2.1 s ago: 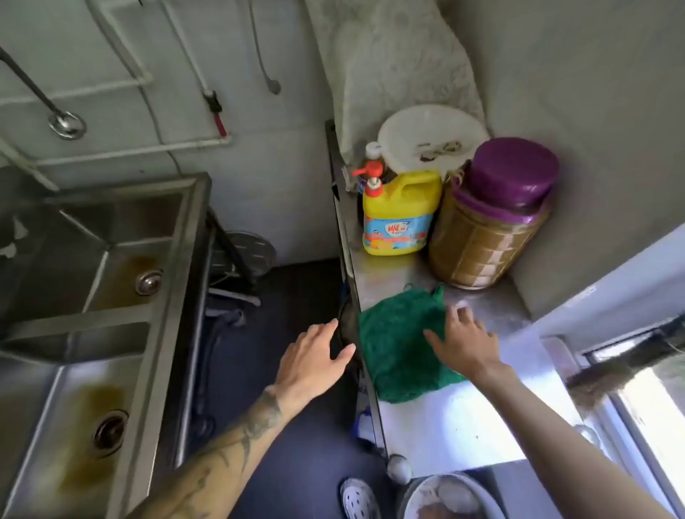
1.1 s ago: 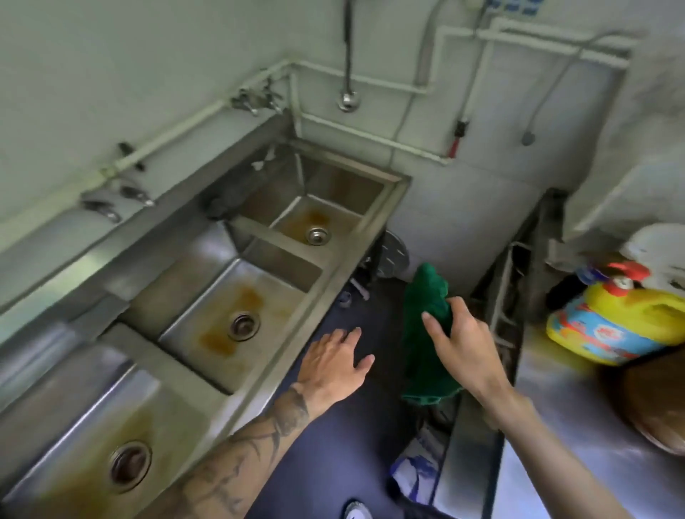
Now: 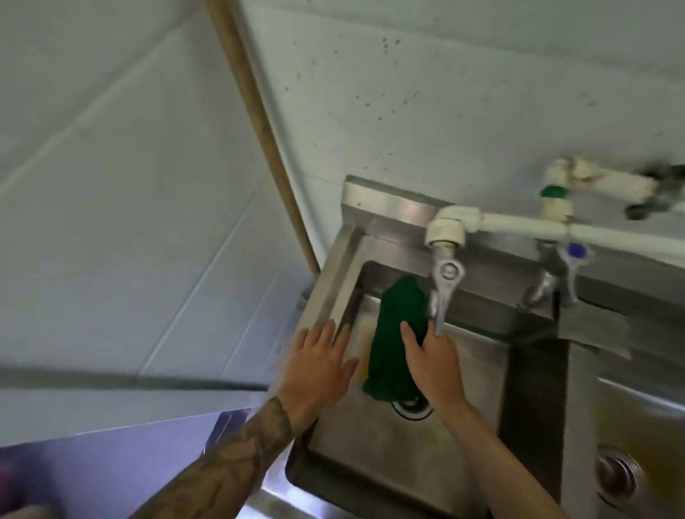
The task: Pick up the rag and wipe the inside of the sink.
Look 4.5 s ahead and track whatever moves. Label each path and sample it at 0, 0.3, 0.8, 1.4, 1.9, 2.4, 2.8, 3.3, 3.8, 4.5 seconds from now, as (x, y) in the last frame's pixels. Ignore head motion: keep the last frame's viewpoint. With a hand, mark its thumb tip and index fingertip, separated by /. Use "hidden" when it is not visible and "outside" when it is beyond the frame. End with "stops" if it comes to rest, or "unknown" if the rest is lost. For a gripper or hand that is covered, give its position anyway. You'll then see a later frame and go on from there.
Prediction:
green rag: (396, 340) (381, 321) (386, 325) (390, 334) (382, 334) (379, 337) (378, 345) (385, 332) (376, 351) (377, 412)
left hand: (359, 358)/(348, 326) (346, 342)/(339, 310) stops
right hand: (403, 323)/(407, 329) (407, 323)/(422, 314) (368, 332)/(371, 314) (362, 333)/(372, 316) (357, 333)/(364, 315) (362, 346)/(363, 327) (361, 355)/(360, 336) (369, 341)/(371, 324) (354, 359)/(360, 341) (365, 429)/(356, 405)

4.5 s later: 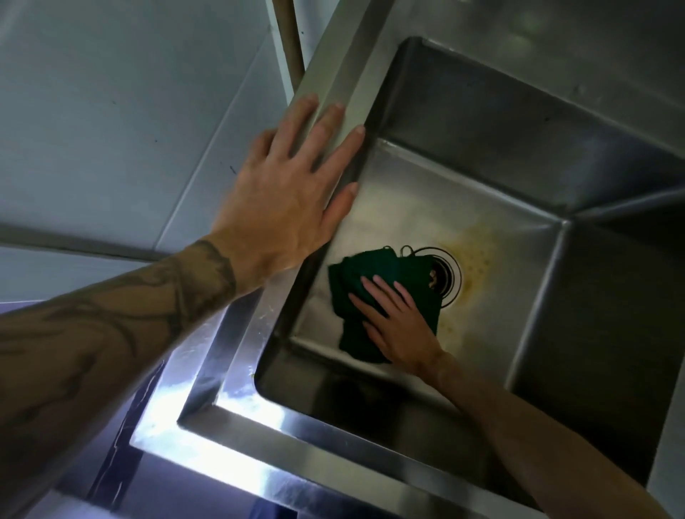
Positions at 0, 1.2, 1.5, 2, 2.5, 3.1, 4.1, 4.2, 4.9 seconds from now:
green rag: (383, 300) (363, 299) (384, 321) (399, 322) (427, 331) (452, 337) (491, 303) (492, 301) (493, 293)
left hand: (354, 182)/(350, 120) (342, 259)/(322, 183) (341, 259)/(321, 183) (337, 255)/(320, 180) (342, 261)/(325, 185) (345, 267)/(341, 197) (343, 265)/(339, 198) stops
right hand: (365, 319)/(355, 290) (330, 323)/(320, 293) (363, 349)/(350, 317) (372, 340)/(368, 306) (398, 349)/(397, 315) (430, 355)/(429, 321) (467, 307)/(483, 284) (472, 304)/(490, 283) (471, 294)/(485, 270)

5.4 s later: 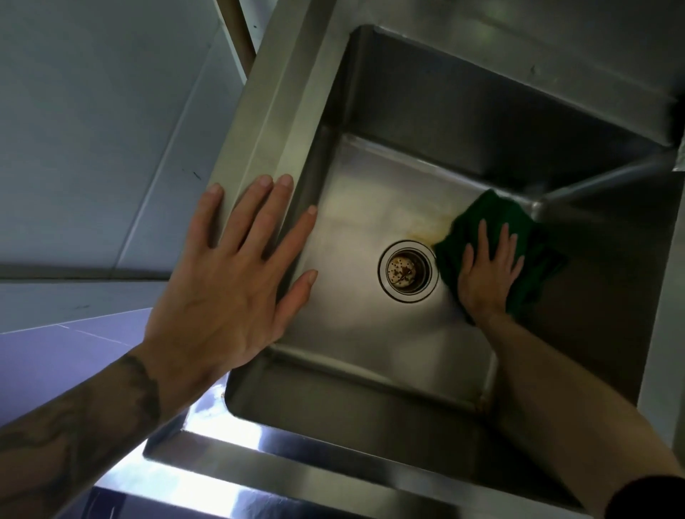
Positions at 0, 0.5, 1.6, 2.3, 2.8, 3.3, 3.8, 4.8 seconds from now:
green rag: (487, 249) (479, 237) (440, 209) (458, 216) (466, 220) (397, 194) (339, 179) (338, 130)
left hand: (304, 268)/(296, 202) (304, 268)/(299, 199) (302, 268)/(297, 198) (303, 268)/(296, 199) (303, 267)/(299, 199) (304, 267)/(300, 197) (290, 246)/(284, 186) (289, 209)/(271, 156)
right hand: (468, 249)/(481, 228) (458, 225)/(475, 208) (418, 206)/(426, 184) (430, 204)/(456, 188) (448, 219)/(463, 201) (367, 186)/(383, 166) (330, 153)/(341, 151) (348, 106)/(354, 92)

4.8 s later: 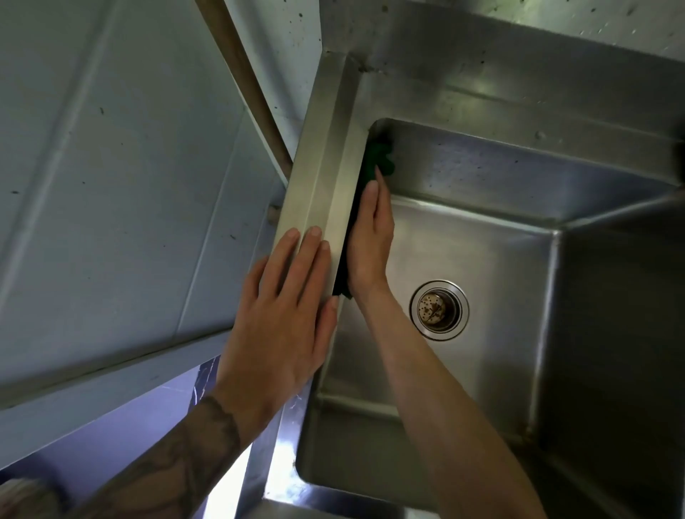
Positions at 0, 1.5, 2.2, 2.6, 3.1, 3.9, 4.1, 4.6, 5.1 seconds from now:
green rag: (364, 203) (359, 219) (347, 271) (343, 288) (338, 311) (336, 314) (334, 307) (327, 353) (327, 366)
left hand: (334, 293)/(312, 244) (333, 293)/(312, 246) (334, 288)/(312, 244) (333, 290)/(313, 244) (326, 286)/(314, 242) (321, 288)/(313, 243) (320, 288)/(314, 243) (319, 292)/(313, 244) (311, 426)/(295, 373)
right hand: (372, 186)/(374, 167) (355, 217)/(361, 200) (344, 277)/(347, 248) (336, 295)/(345, 264) (334, 309)/(342, 275) (335, 306)/(341, 276) (334, 306)/(342, 277) (329, 331)/(333, 300) (324, 371)/(320, 337)

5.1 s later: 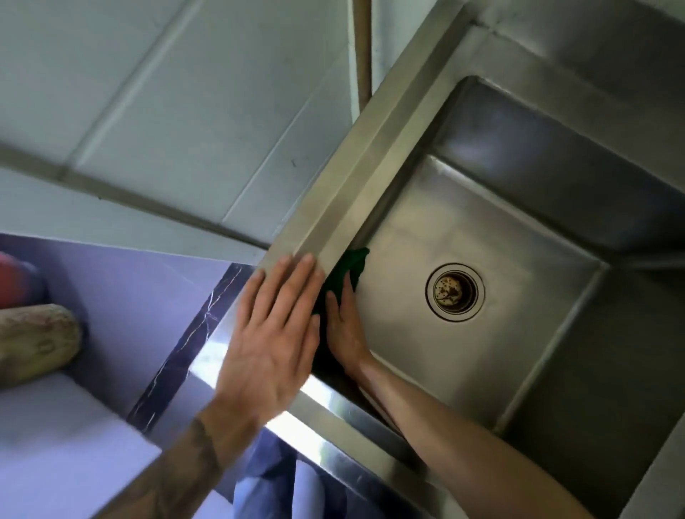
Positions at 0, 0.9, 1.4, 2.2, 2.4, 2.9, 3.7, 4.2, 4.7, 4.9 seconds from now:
green rag: (337, 291) (351, 348) (349, 353) (362, 376) (371, 379) (391, 398) (412, 402) (428, 419) (452, 445) (442, 428)
left hand: (311, 314)/(313, 268) (305, 336)/(299, 290) (302, 336)/(299, 289) (305, 335)/(300, 287) (307, 336)/(300, 287) (307, 337)/(300, 287) (307, 338)/(300, 288) (311, 339)/(300, 289) (406, 403)/(378, 352) (400, 399)/(372, 353)
right hand: (333, 294)/(340, 265) (350, 349)/(341, 325) (342, 353)/(334, 331) (369, 381)/(353, 361) (379, 387)/(363, 366) (401, 409)/(382, 388) (419, 406)/(405, 389) (438, 425)/(419, 410) (453, 445)/(432, 430) (448, 430)/(431, 420)

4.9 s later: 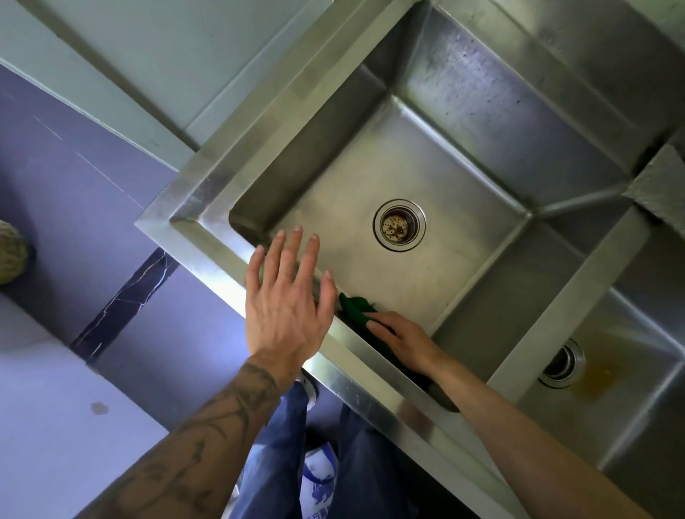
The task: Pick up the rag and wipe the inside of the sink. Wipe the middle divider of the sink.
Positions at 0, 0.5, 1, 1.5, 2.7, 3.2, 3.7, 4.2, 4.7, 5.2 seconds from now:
green rag: (366, 324) (372, 326) (365, 321) (359, 313) (540, 223) (530, 235) (495, 227) (502, 242) (548, 232) (569, 221)
left hand: (324, 269)/(307, 235) (324, 269)/(307, 238) (322, 269)/(307, 238) (322, 271)/(306, 241) (504, 210)/(520, 175) (528, 212)/(525, 218) (510, 210)/(502, 194) (516, 230)/(507, 224) (563, 198)/(567, 209) (588, 208)/(573, 213)
right hand: (371, 325)/(358, 318) (374, 329)/(365, 323) (368, 324)/(360, 317) (362, 315)/(355, 309) (556, 264)/(571, 191) (587, 292)/(596, 225) (595, 258)/(609, 228) (596, 258)/(616, 228) (597, 256)/(631, 228) (598, 254)/(630, 228)

